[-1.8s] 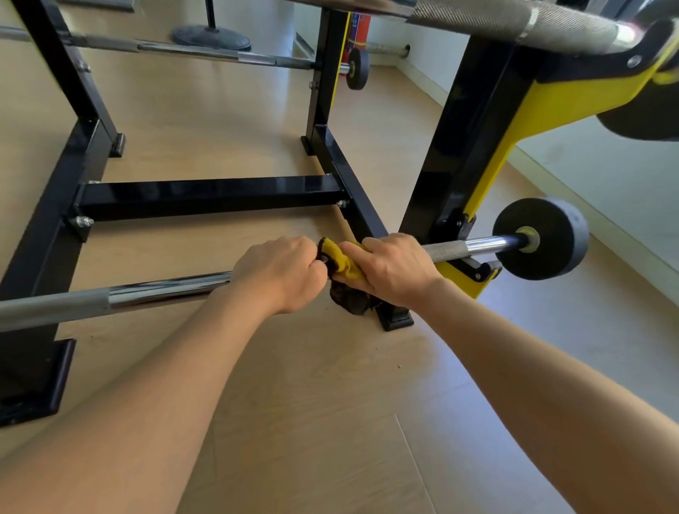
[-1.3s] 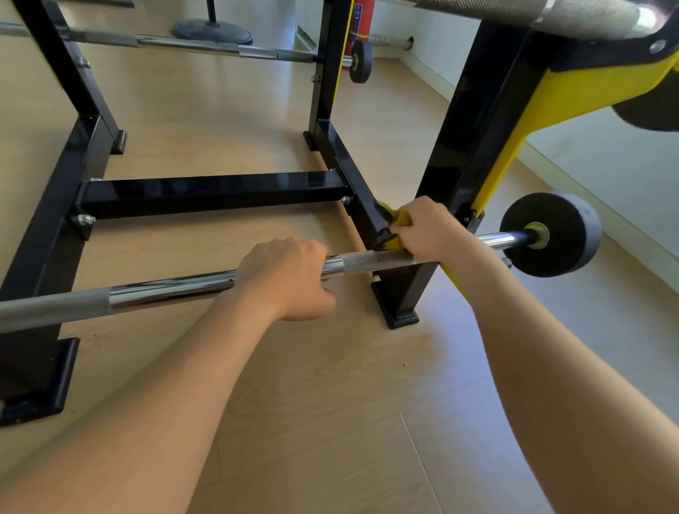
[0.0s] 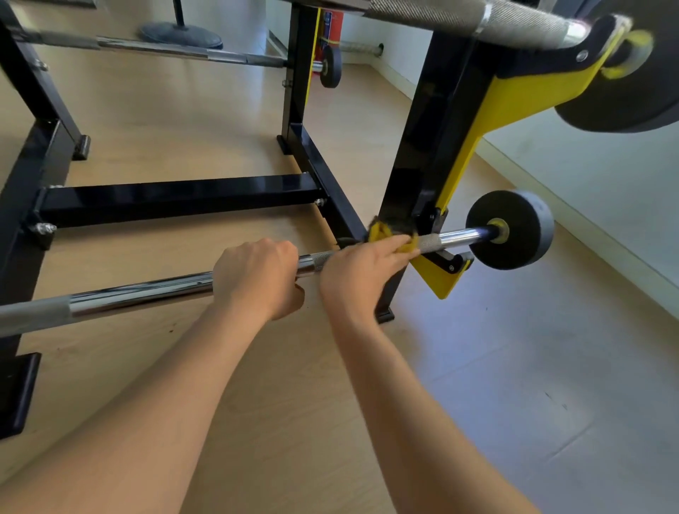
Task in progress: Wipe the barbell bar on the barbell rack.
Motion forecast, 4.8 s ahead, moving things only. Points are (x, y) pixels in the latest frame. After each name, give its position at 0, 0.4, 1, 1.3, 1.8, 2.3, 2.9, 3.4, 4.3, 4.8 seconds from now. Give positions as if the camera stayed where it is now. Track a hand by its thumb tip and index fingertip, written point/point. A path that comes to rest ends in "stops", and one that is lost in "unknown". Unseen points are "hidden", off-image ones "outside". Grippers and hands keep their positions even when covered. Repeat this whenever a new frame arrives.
yellow and grey cleaning cloth: (388, 237) (412, 249) (338, 257) (382, 243) (324, 268) (379, 216) (406, 231) (376, 224) (74, 340) outside
left hand: (291, 278)/(285, 273) (296, 279)/(287, 270) (296, 277)/(285, 268) (276, 275)/(287, 252) (280, 272)/(304, 226) (277, 271)/(289, 253) (280, 270)/(288, 255) (271, 288)/(276, 265) (1, 383)/(15, 327) outside
right hand: (368, 254)/(412, 257) (408, 246)/(390, 253) (359, 254)/(344, 232) (391, 244)/(390, 226) (322, 273)/(316, 247) (362, 250)/(365, 238) (413, 246)/(414, 238) (362, 234)/(360, 255) (17, 330)/(61, 313) outside

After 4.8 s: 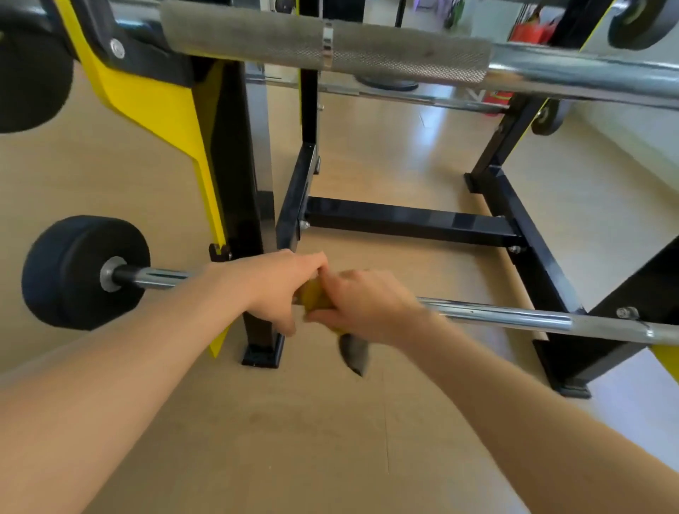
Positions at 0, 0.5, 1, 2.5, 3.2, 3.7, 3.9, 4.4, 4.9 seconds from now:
yellow and grey cleaning cloth: (324, 307) (342, 272) (335, 309) (367, 262) (316, 301) (321, 308) (348, 313) (338, 294) (339, 293)
left hand: (294, 337)/(325, 279) (314, 253)/(327, 273) (321, 276)/(348, 269) (367, 266)/(352, 259) (298, 269)/(334, 242) (274, 293)/(306, 268) (270, 299)/(297, 274) (281, 319)/(292, 284) (268, 309)/(292, 286)
right hand: (309, 314)/(324, 287) (317, 308)/(316, 279) (307, 295)/(345, 266) (389, 268)/(384, 237) (302, 308)/(310, 280) (302, 274)/(316, 285) (326, 276)/(338, 304) (308, 304)/(308, 285) (284, 296)/(313, 287)

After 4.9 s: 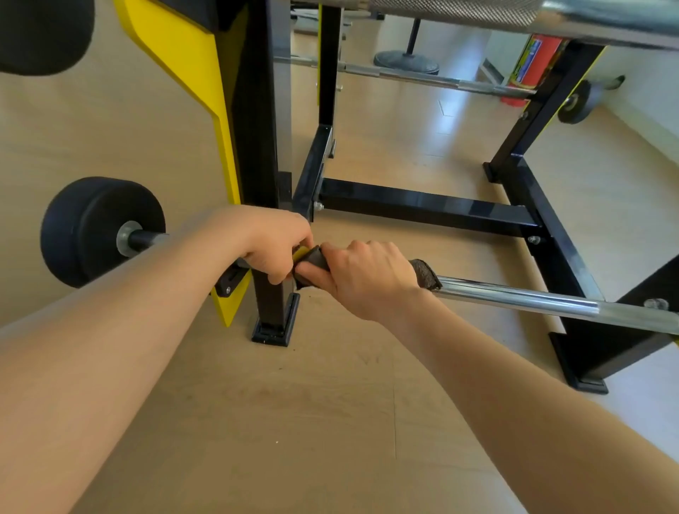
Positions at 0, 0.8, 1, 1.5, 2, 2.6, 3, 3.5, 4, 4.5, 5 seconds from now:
yellow and grey cleaning cloth: (355, 267) (363, 270) (334, 265) (293, 256) (335, 268) (351, 266) (455, 286) (406, 272) (418, 280) (470, 274) outside
left hand: (282, 281)/(307, 259) (285, 210)/(287, 243) (247, 189)/(249, 222) (220, 200)/(231, 231) (227, 197)/(241, 226) (269, 215)/(273, 247) (373, 251)/(370, 273) (327, 205)/(339, 223) (360, 225)/(370, 234) (418, 244)/(411, 264) outside
right hand: (300, 266)/(329, 261) (285, 268)/(302, 262) (265, 279)/(267, 241) (288, 241)/(301, 250) (264, 272)/(270, 239) (292, 277)/(308, 256) (430, 291)/(438, 269) (322, 282)/(312, 258) (370, 286)/(383, 267) (429, 258)/(443, 287) outside

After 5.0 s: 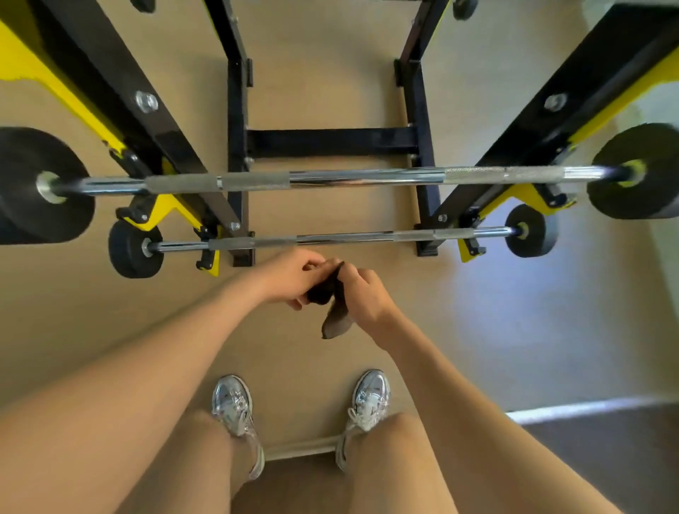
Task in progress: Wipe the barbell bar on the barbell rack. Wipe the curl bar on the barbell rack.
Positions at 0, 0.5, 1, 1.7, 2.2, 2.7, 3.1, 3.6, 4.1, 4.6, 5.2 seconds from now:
yellow and grey cleaning cloth: (333, 299) hidden hidden hidden hidden outside outside outside outside outside outside

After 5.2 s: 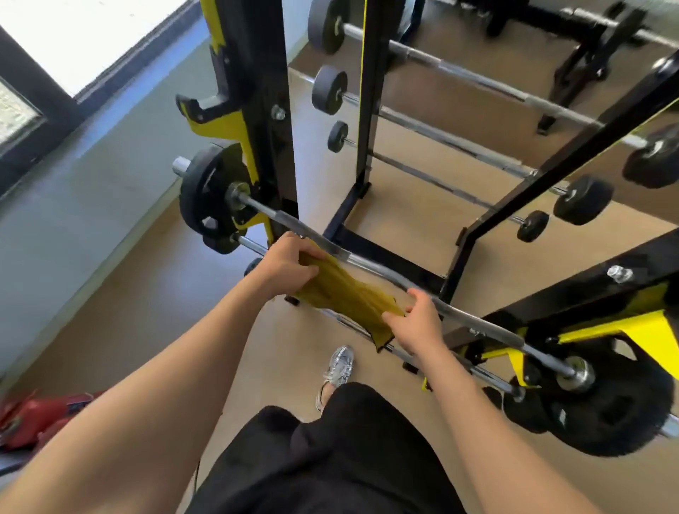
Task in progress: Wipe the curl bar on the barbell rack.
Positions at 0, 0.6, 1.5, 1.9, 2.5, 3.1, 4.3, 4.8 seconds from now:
yellow and grey cleaning cloth: (345, 297) (380, 266) (387, 273) (374, 265) (390, 272) (394, 267) (546, 349) (539, 353)
left hand: (319, 261)/(327, 255) (343, 258)/(358, 240) (330, 226)/(345, 226) (337, 232)/(351, 235) (339, 230)/(352, 236) (351, 238)/(366, 237) (473, 321)/(485, 327) (456, 327)/(469, 337)
right hand: (384, 311)/(410, 284) (413, 291)/(416, 284) (388, 286)/(390, 270) (354, 257)/(357, 253) (371, 268)/(387, 272) (383, 254)/(385, 280) (528, 357)/(552, 352) (521, 359)/(541, 350)

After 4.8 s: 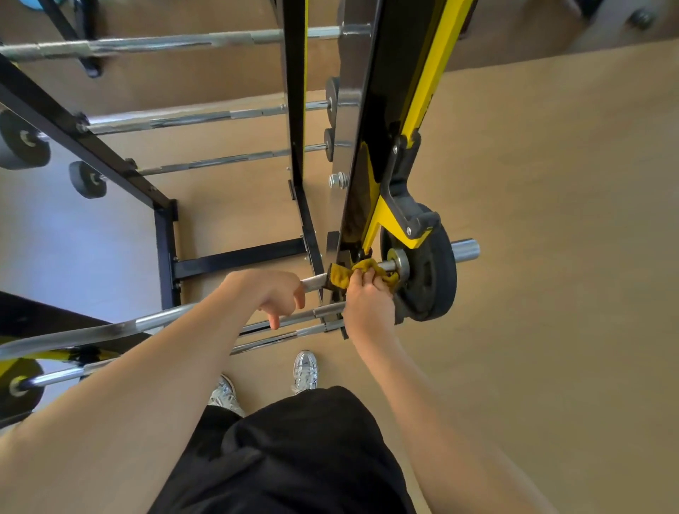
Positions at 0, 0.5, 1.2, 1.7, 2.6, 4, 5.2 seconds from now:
yellow and grey cleaning cloth: (361, 273) (371, 265) (357, 274) (351, 275) (191, 303) outside outside
left hand: (281, 312)/(302, 307) (280, 307)/(304, 310) (279, 310)/(299, 311) (278, 302)/(304, 308) (94, 320)/(111, 318) outside outside
right hand: (352, 291)/(362, 270) (365, 286)/(385, 260) (356, 279)/(366, 280) (347, 280)/(354, 266) (162, 301)/(166, 319) outside outside

